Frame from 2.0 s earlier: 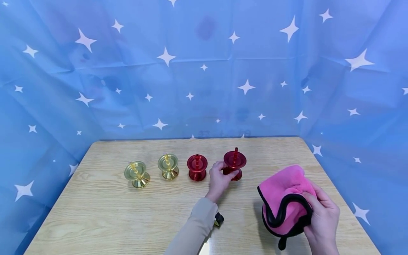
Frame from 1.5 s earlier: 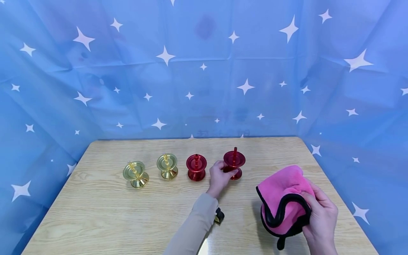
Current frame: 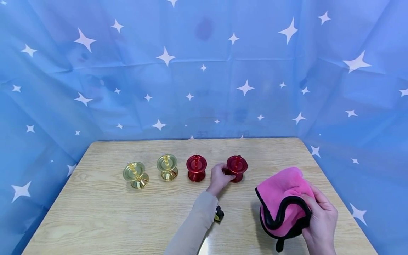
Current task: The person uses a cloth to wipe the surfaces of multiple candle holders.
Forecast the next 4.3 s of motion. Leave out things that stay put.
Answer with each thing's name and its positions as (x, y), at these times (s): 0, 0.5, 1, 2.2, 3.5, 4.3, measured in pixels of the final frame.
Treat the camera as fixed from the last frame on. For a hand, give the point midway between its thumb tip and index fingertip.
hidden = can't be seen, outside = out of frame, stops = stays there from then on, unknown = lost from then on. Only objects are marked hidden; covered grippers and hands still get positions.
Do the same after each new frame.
red candle holder: (196, 168) (196, 168) (196, 168) (198, 168) (203, 161) (211, 163)
pink cloth with black trim: (284, 203) (283, 202) (280, 202) (276, 202) (273, 201) (260, 198)
left hand: (238, 173) (230, 178) (215, 181) (202, 170) (210, 163) (218, 165)
right hand: (308, 186) (307, 185) (304, 185) (300, 186) (296, 184) (282, 178)

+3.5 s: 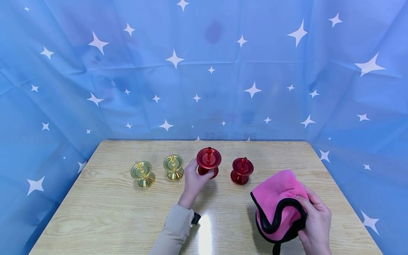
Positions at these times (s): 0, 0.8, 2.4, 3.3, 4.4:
red candle holder: (208, 162) (217, 164) (229, 167) (230, 172) (230, 172)
pink cloth with black trim: (279, 205) (266, 200) hidden (246, 181) (248, 179)
left hand: (216, 164) (223, 167) (234, 170) (237, 171) (238, 170)
right hand: (303, 188) (289, 182) unknown

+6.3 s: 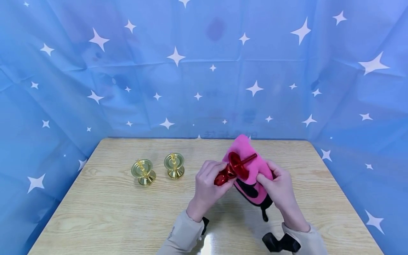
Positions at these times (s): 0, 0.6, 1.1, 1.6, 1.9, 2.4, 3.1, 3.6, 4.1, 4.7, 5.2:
red candle holder: (233, 169) (233, 170) (233, 174) (230, 170) (234, 170) (228, 169) (235, 185) (228, 173) (233, 171) (225, 169) (225, 171)
pink cloth with black trim: (251, 171) (248, 168) (245, 166) (245, 171) (248, 182) (246, 177) (240, 165) (244, 171) (251, 197) (238, 180) (244, 171)
left hand: (236, 171) (236, 171) (238, 177) (236, 172) (236, 171) (234, 171) (238, 190) (234, 176) (235, 172) (229, 172) (230, 171)
right hand: (261, 169) (261, 172) (264, 172) (260, 172) (260, 179) (255, 180) (259, 176) (255, 175) (255, 178) (242, 177) (249, 174)

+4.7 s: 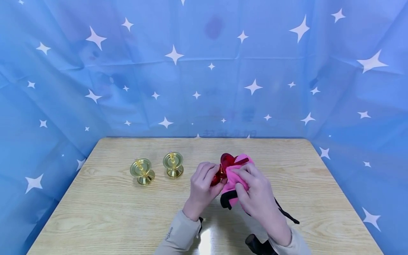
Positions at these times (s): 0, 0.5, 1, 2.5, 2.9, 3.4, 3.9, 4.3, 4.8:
red candle holder: (224, 169) (224, 170) (221, 166) (235, 165) (237, 164) (237, 166) (232, 160) (230, 157) (228, 155)
pink cloth with black trim: (237, 179) (243, 170) (242, 188) (235, 194) (234, 191) (234, 189) (236, 191) (235, 192) (235, 183)
left hand: (228, 171) (229, 171) (228, 171) (229, 169) (231, 169) (230, 172) (227, 169) (225, 166) (221, 165)
right hand: (241, 176) (248, 173) (256, 173) (252, 171) (254, 170) (253, 167) (246, 167) (243, 175) (243, 174)

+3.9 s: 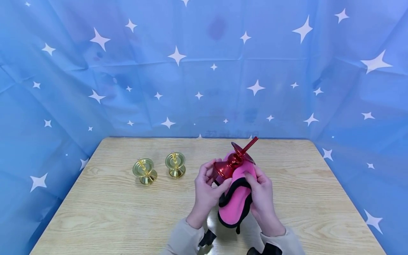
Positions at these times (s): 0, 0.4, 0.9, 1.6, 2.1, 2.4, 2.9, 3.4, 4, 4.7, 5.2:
pink cloth with black trim: (238, 192) (238, 192) (237, 183) (238, 193) (239, 188) (236, 188) (234, 192) (236, 196) (237, 185) (233, 192) (238, 194)
right hand: (249, 168) (245, 176) (245, 174) (245, 169) (247, 172) (245, 174) (249, 168) (246, 174) (240, 175) (248, 169) (248, 169)

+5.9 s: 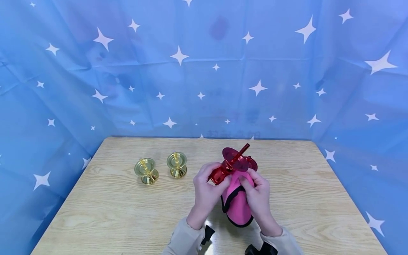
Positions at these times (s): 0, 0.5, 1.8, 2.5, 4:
red candle holder: (229, 166) (223, 163) (220, 163) (217, 161) (213, 162)
pink cloth with black trim: (238, 197) (237, 195) (238, 194) (247, 197) (259, 202)
left hand: (232, 170) (227, 168) (226, 168) (223, 166) (220, 167)
right hand: (243, 174) (241, 175) (242, 174) (258, 180) (273, 184)

